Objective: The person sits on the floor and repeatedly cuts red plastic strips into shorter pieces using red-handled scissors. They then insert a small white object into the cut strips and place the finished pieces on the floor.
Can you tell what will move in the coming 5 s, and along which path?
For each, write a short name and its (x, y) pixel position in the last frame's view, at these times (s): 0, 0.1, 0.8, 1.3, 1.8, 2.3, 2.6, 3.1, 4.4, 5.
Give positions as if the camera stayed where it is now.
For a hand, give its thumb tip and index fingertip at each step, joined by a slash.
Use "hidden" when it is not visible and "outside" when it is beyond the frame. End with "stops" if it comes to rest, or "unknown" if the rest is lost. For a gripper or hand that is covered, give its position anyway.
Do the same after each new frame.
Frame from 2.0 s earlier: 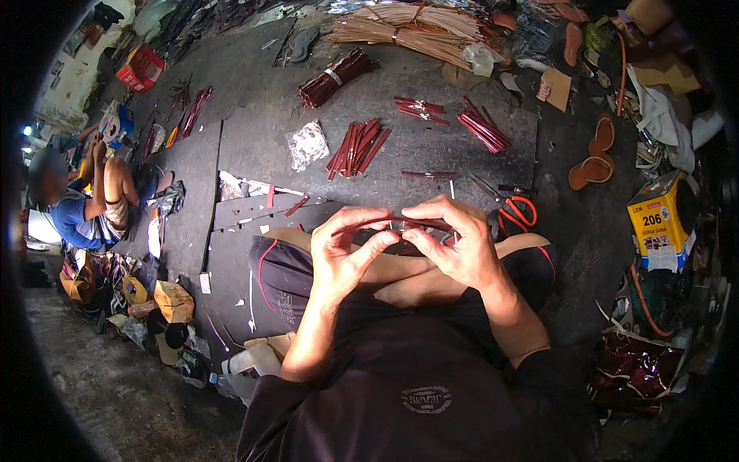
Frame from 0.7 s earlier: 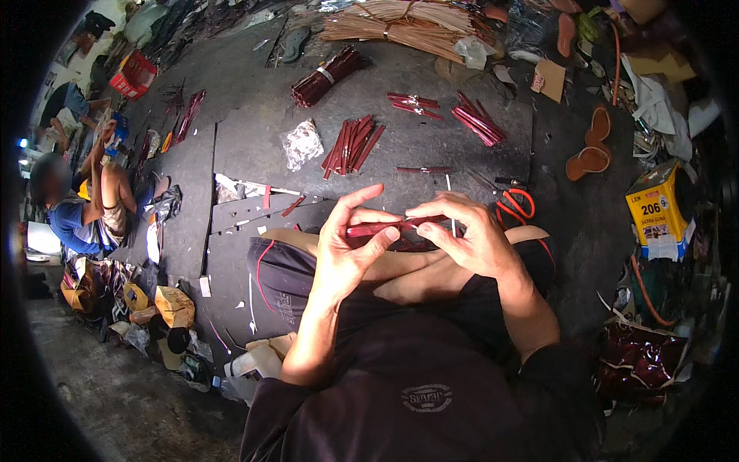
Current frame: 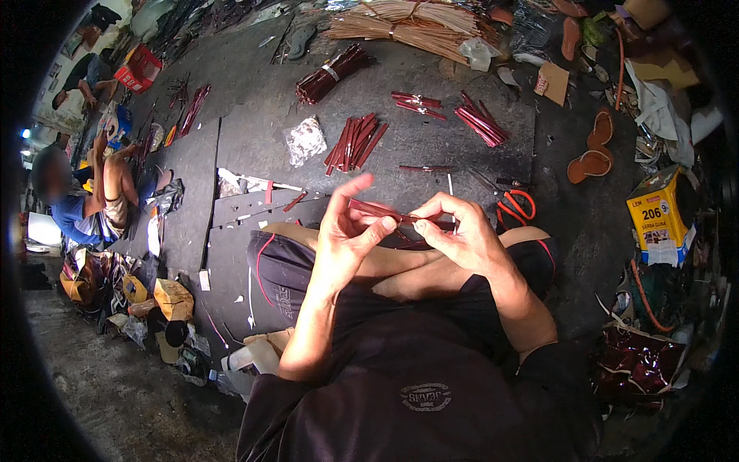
red strap with silver ornament: (404, 218) (405, 219) (401, 219) (403, 221) (404, 216) (404, 215) (404, 213) (402, 217) (385, 210) (415, 177)
left hand: (395, 218)/(384, 186) (392, 225)/(396, 209) (389, 221)/(393, 215) (395, 223)/(398, 216) (400, 219)/(402, 212) (401, 219)/(401, 213) (398, 216)/(403, 213) (400, 217)/(399, 213) (376, 208)/(370, 192) (384, 210)/(394, 200)
right hand: (421, 227)/(419, 219) (420, 227)/(419, 218) (419, 230)/(407, 215) (416, 227)/(410, 218) (414, 218)/(411, 216) (412, 225)/(411, 211) (413, 225)/(413, 214) (414, 226)/(409, 219) (434, 209)/(427, 208) (442, 206)/(430, 202)

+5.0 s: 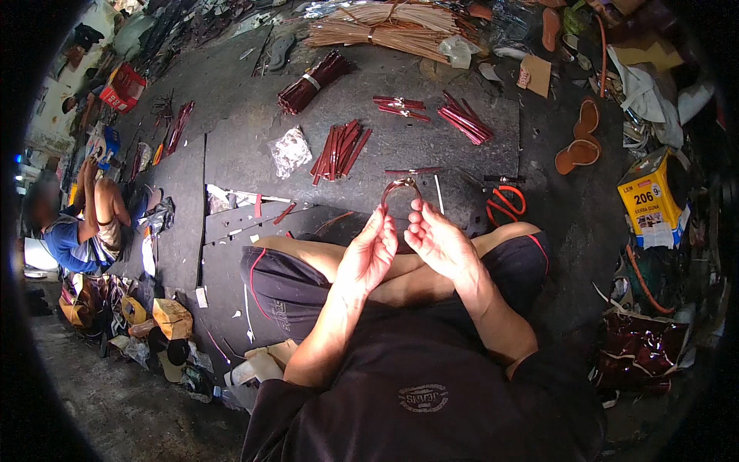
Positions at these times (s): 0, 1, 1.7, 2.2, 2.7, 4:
red strap with silver ornament: (401, 182) (381, 211) (370, 217) (370, 167) (407, 115) (407, 117)
left hand: (372, 217)/(382, 207) (378, 206)/(379, 201) (371, 213)/(367, 204) (344, 199)/(343, 190) (267, 233)/(258, 226) (365, 191)/(359, 186)
right hand: (430, 210)/(418, 207) (405, 222)/(406, 215) (383, 221)/(387, 222) (408, 174)/(402, 170) (432, 125)/(434, 125) (475, 140)/(480, 136)

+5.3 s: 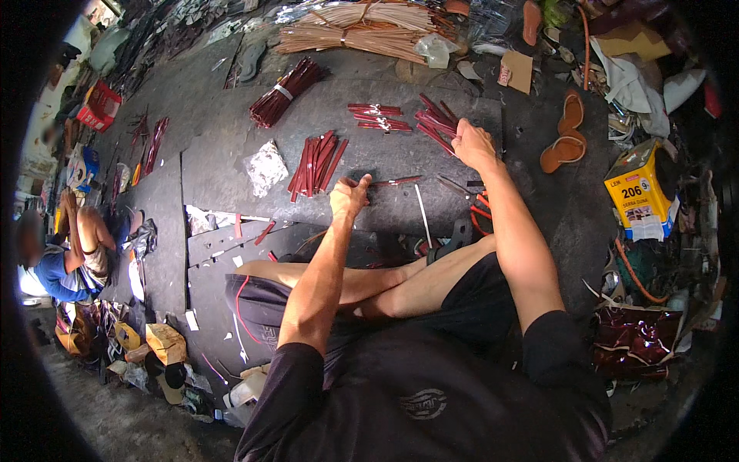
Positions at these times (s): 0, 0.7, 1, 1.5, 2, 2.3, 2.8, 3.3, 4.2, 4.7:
plain red plastic strip: (436, 137) (375, 170) (366, 187) (372, 200) (378, 196) stops
dark red strap with silver ornament: (394, 181) (374, 184) stops
left hand: (369, 180)/(360, 188) (347, 191)/(346, 188) (335, 187)/(339, 184) (343, 202)/(345, 198) (347, 189)/(340, 192) (345, 189)/(338, 189) (349, 191)/(347, 186) (348, 191)/(344, 188) (344, 203)/(338, 203) (343, 201)/(338, 201)
right hand: (456, 139)/(462, 133) (410, 174)/(408, 177) (395, 188)/(394, 186) (400, 197)/(397, 193) (403, 192)/(405, 189) (402, 192)/(405, 189) (401, 192)/(403, 190) (403, 192)/(404, 189) (404, 191)/(405, 188) (406, 185)/(407, 183)

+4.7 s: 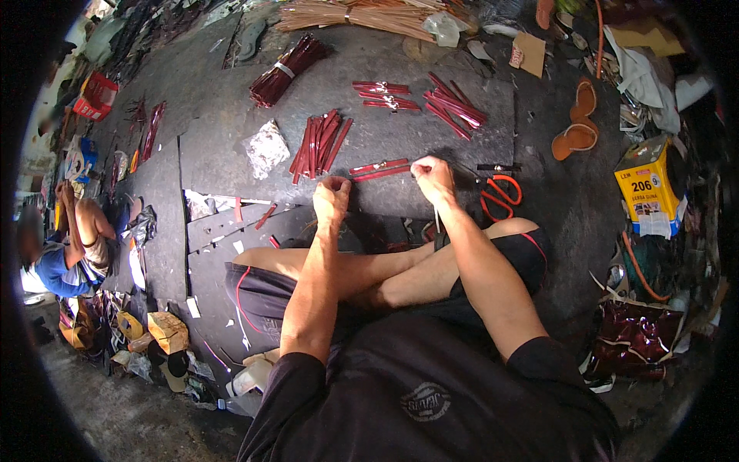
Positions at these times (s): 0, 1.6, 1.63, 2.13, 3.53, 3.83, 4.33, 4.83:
red strap with silver ornament: (390, 103) (390, 103) (390, 103) (390, 103) (391, 103) (396, 105) (397, 140) (400, 115)
red-handled scissors: (487, 186) (448, 141) (443, 137) (422, 143) (450, 169) (467, 169) stops
left hand: (348, 182)/(342, 183) (341, 176)/(338, 172) (341, 176)/(339, 172) (343, 181)/(338, 182) (363, 108)/(362, 101) (367, 116)/(365, 113) (352, 143)/(359, 138) (389, 157)/(400, 152)
right hand: (414, 167)/(415, 165) (438, 152)/(446, 152) (435, 152)/(443, 151) (417, 160)/(423, 159) (454, 169)/(467, 162) (446, 144)/(453, 140) (435, 140)/(425, 138) (428, 139)/(419, 145)

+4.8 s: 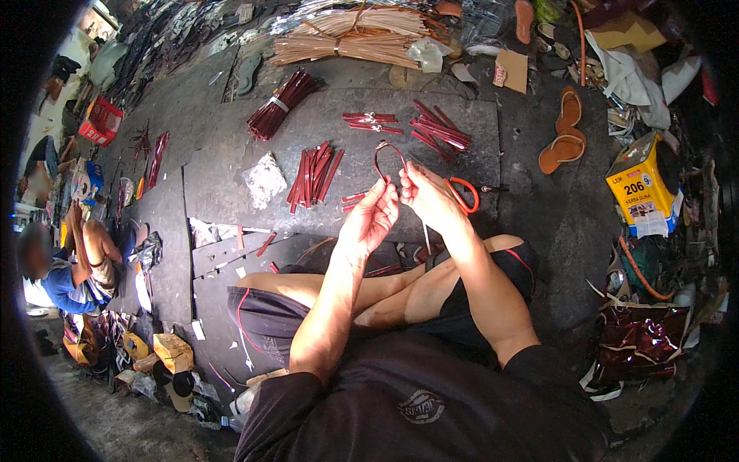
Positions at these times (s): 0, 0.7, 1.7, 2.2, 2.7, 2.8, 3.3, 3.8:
red strap with silver ornament: (383, 144) (370, 169) (379, 152) stops
dark red strap with silver ornament: (356, 196) (356, 196) (372, 193) (368, 188) (369, 194) stops
left hand: (376, 184)/(387, 179) (338, 177)/(345, 175) (344, 200)/(342, 193) (341, 192)/(336, 191) (344, 203)/(343, 193) (343, 203)/(342, 194) stops
right hand: (412, 166)/(405, 171) (406, 174)/(400, 173) (400, 188)/(397, 184) (394, 185)/(397, 179) (396, 188)/(392, 184) (397, 188)/(393, 185) (399, 186)/(393, 187) (416, 171)/(418, 167)

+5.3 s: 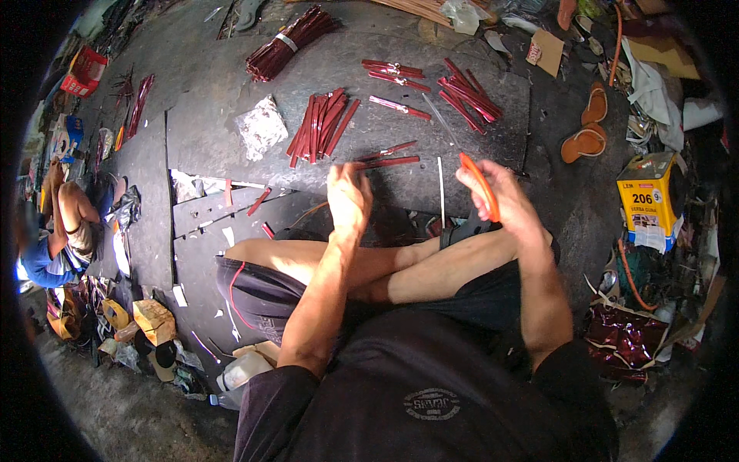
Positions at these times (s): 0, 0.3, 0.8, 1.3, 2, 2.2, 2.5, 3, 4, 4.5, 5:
red-handled scissors: (465, 159) (443, 186) (436, 184) (433, 127) (419, 125) (418, 127) (416, 129) (414, 133) (486, 153) (432, 198) (415, 203)
left hand: (363, 174)/(359, 167) (353, 157)/(342, 158) (352, 155)/(347, 146) (354, 150)/(350, 139) (332, 155)/(331, 155) (338, 163)/(336, 164) (343, 166)/(342, 165) (355, 158)/(346, 162) (355, 158)/(347, 163) (356, 157)/(348, 162) (374, 166)/(340, 158)
right hand: (458, 175)/(465, 177) (443, 182)/(450, 191) (436, 195)/(451, 199) (427, 151)/(439, 150) (423, 143)/(423, 142) (422, 144)/(422, 142) (420, 144)/(421, 142) (414, 150)/(419, 144) (474, 163)/(471, 170) (444, 188)/(420, 225) (428, 182)/(413, 236)

